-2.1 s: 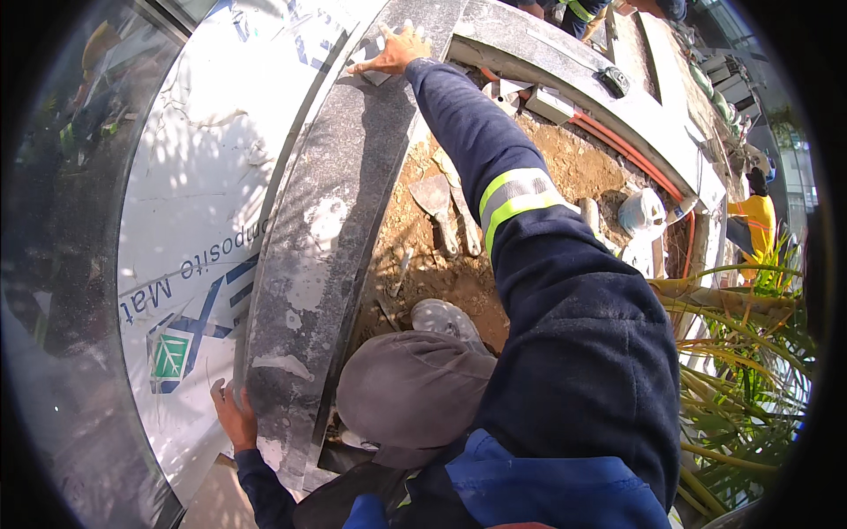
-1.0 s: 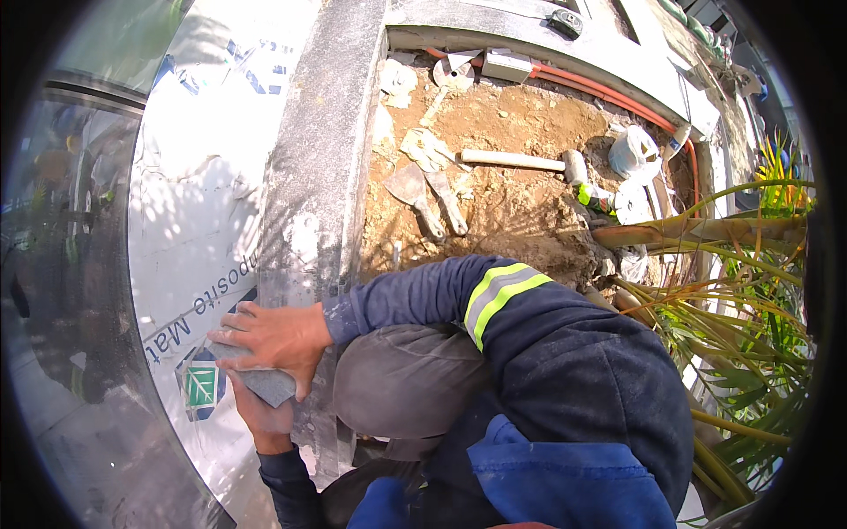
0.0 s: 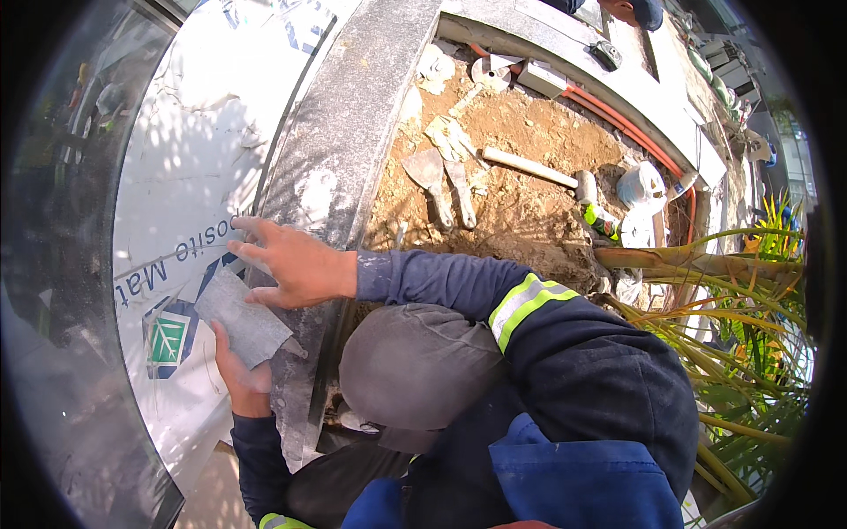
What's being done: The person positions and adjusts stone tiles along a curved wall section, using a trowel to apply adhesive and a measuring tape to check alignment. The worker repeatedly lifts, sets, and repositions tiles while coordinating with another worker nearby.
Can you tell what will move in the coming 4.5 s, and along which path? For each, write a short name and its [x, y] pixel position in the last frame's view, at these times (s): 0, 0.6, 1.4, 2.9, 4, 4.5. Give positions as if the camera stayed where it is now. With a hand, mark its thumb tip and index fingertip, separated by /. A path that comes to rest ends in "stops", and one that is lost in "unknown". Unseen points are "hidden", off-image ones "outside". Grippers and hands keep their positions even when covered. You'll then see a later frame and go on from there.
small gray stone tile offcut: [244, 319] [232, 319] [222, 323] [237, 448] hidden hidden
narrow gray stone strip: hidden hidden hidden [324, 16] [444, 2] [441, 50]
left hand: [213, 322]/[228, 302] [203, 323]/[217, 303] [190, 334]/[204, 312] [225, 459]/[229, 450] [386, 358]/[383, 344] [301, 179]/[346, 157]
right hand: [255, 304]/[232, 247] [256, 290]/[239, 236] [271, 278]/[258, 233] [193, 278]/[177, 239] [446, 11]/outside [452, 49]/[443, 20]

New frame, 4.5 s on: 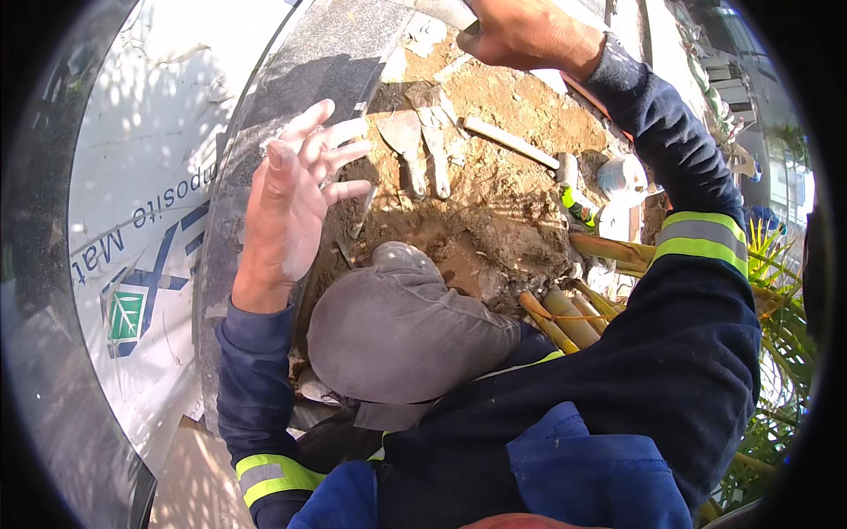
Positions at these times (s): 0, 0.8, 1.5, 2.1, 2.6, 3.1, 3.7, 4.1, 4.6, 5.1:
narrow gray stone strip: [453, 12] [430, 149] [449, 136] [435, 122] [404, 153] [358, 186] [207, 478] [295, 456] [324, 428] [317, 421]
rubber mallet with wooden handle: [527, 149] [524, 151] [553, 142] [520, 109] [468, 130] hidden hidden hidden hidden hidden
left hand: [274, 139]/[329, 115] [375, 185]/[377, 186] [384, 176]/[382, 177] [375, 159]/[369, 163] [376, 157]/[382, 167] [408, 195]/[394, 180] [235, 498]/[234, 489] [331, 468]/[332, 467] [355, 455]/[355, 446] [344, 449]/[344, 435]
right hand: [467, 12]/outside [503, 134]/[519, 118] [516, 144]/[522, 138] [493, 168]/[512, 160] [484, 180]/[495, 157] [527, 96]/[549, 90] [217, 345]/[189, 341] [212, 350]/[197, 337] [211, 362]/[206, 344] [205, 355]/[210, 332]

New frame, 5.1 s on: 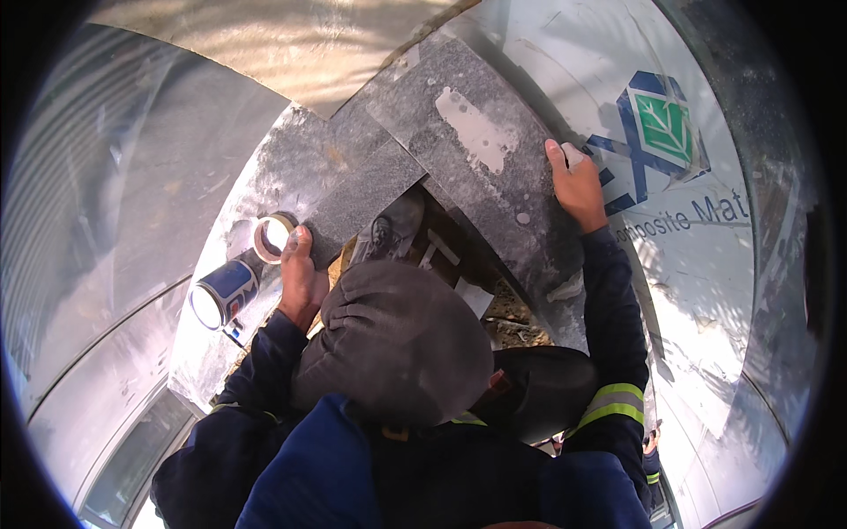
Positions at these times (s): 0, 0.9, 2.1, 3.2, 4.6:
narrow gray stone strip: [360, 201] [379, 185] [341, 144] [341, 144] hidden
long dark gray stone slab: [553, 264] [552, 259] [566, 268] [595, 322] [579, 272]
left hand: [302, 224]/[319, 223] [386, 216]/[349, 160] [415, 186]/[382, 142] [409, 17]/[379, 26] [405, 11]/[372, 15]
right hand: [550, 142]/[555, 157] [547, 139]/[556, 155] [537, 140]/[550, 156] [543, 331]/[567, 351] [553, 390]/[535, 406]

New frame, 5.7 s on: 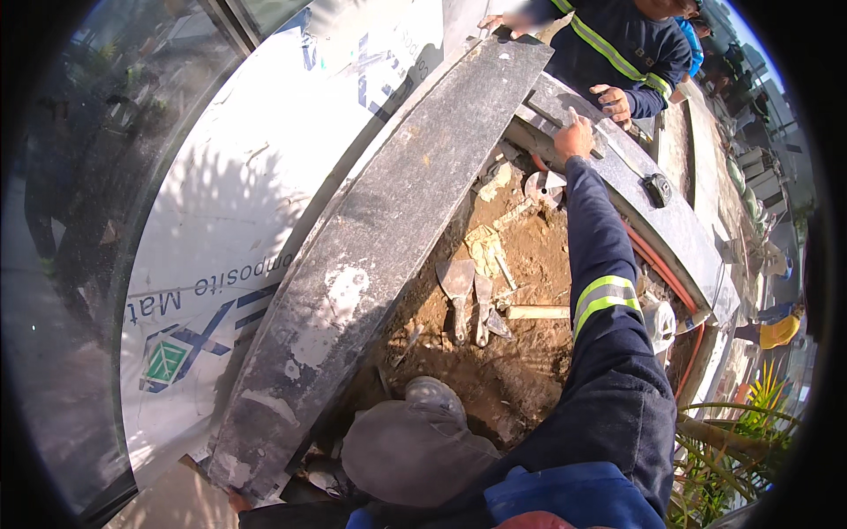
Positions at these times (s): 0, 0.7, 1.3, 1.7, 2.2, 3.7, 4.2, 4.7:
short broken stone strip piece: [562, 126] [543, 114] stops
long dark gray stone slab: [360, 258] [375, 250] [379, 257] [381, 256] [367, 241] stops
left hand: [223, 479]/[233, 486] [218, 482]/[233, 486] [225, 486]/[228, 490] [226, 486]/[228, 489] [189, 438]/[177, 432] unknown
right hand: [565, 129]/[570, 107] [482, 209]/[495, 196] [456, 209]/[458, 205] [455, 214]/[458, 212] [556, 169]/[457, 229] [390, 392]/[389, 375] [364, 456]/[360, 439] [297, 403]/[321, 382]

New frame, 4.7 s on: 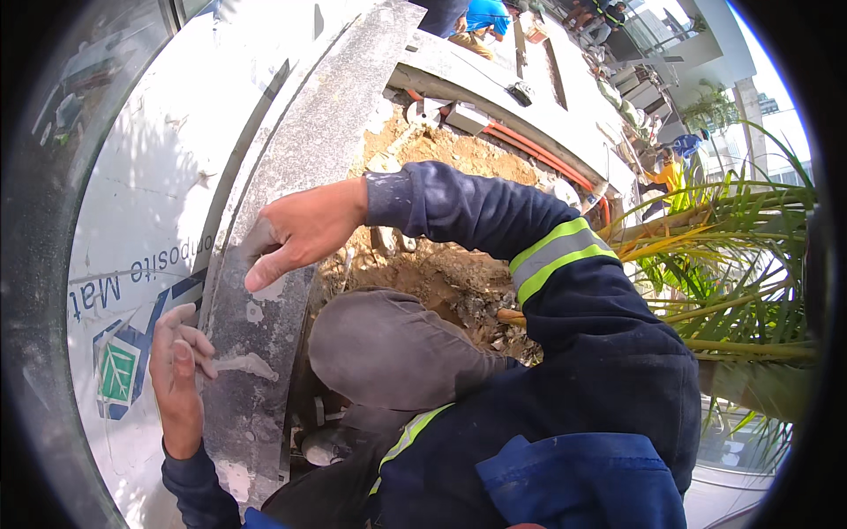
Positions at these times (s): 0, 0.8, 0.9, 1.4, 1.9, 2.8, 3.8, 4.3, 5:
black tape measure with green blade: [520, 93] [526, 89] [525, 90] [518, 94] [343, 183] [334, 215] [280, 207] hidden outside
left hand: [175, 342]/[193, 318] [147, 424]/[138, 420] [143, 424]/[133, 418] [134, 424]/[124, 421] [319, 208]/[301, 183] [302, 235]/[291, 230] [288, 246]/[250, 191] unknown
right hand: [266, 294]/[283, 280] [520, 99]/[534, 93] [519, 99]/[531, 91] [517, 97]/[536, 93] [326, 220]/[316, 167] [320, 228]/[293, 217] [356, 196]/[352, 203] [330, 175]/[325, 184] [316, 167]/[316, 180]

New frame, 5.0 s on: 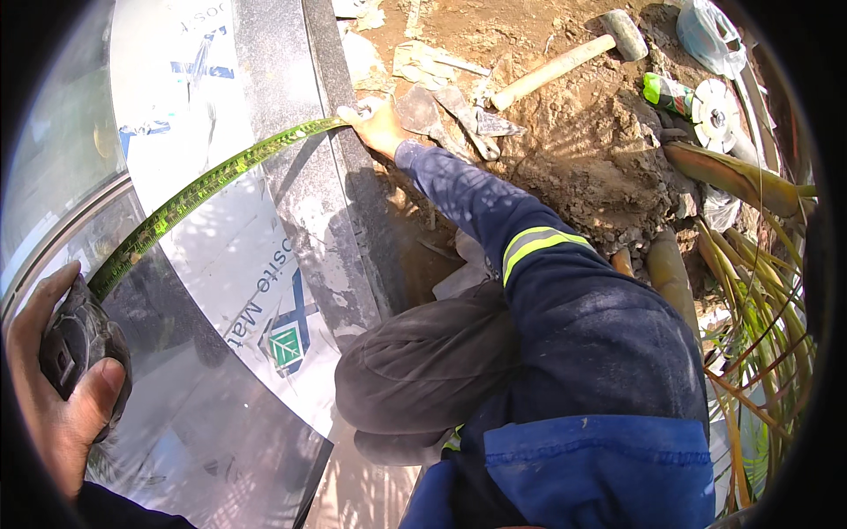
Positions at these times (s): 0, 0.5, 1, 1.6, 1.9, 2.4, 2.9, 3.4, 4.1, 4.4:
black tape measure with green blade: [82, 354] [197, 285] [302, 225] [348, 349] [330, 394] [347, 449] [391, 468] [385, 462] [371, 429] [355, 420]
left hand: [128, 364]/[64, 267] [222, 309]/[165, 212] [297, 271]/[247, 239] [350, 335]/[350, 324] [315, 374]/[317, 367] [327, 461]/[333, 452] [380, 476]/[382, 464] [373, 473]/[373, 462] [343, 436]/[349, 424] [328, 425]/[336, 415]
right hand: [340, 116]/[356, 118] [341, 119]/[363, 107] [384, 87]/[385, 83] [364, 251]/[371, 238] [402, 148]/[407, 128] [362, 368]/[346, 365] [388, 403]/[377, 405] [403, 406]/[391, 408] [389, 332]/[369, 336] [304, 190]/[270, 162]

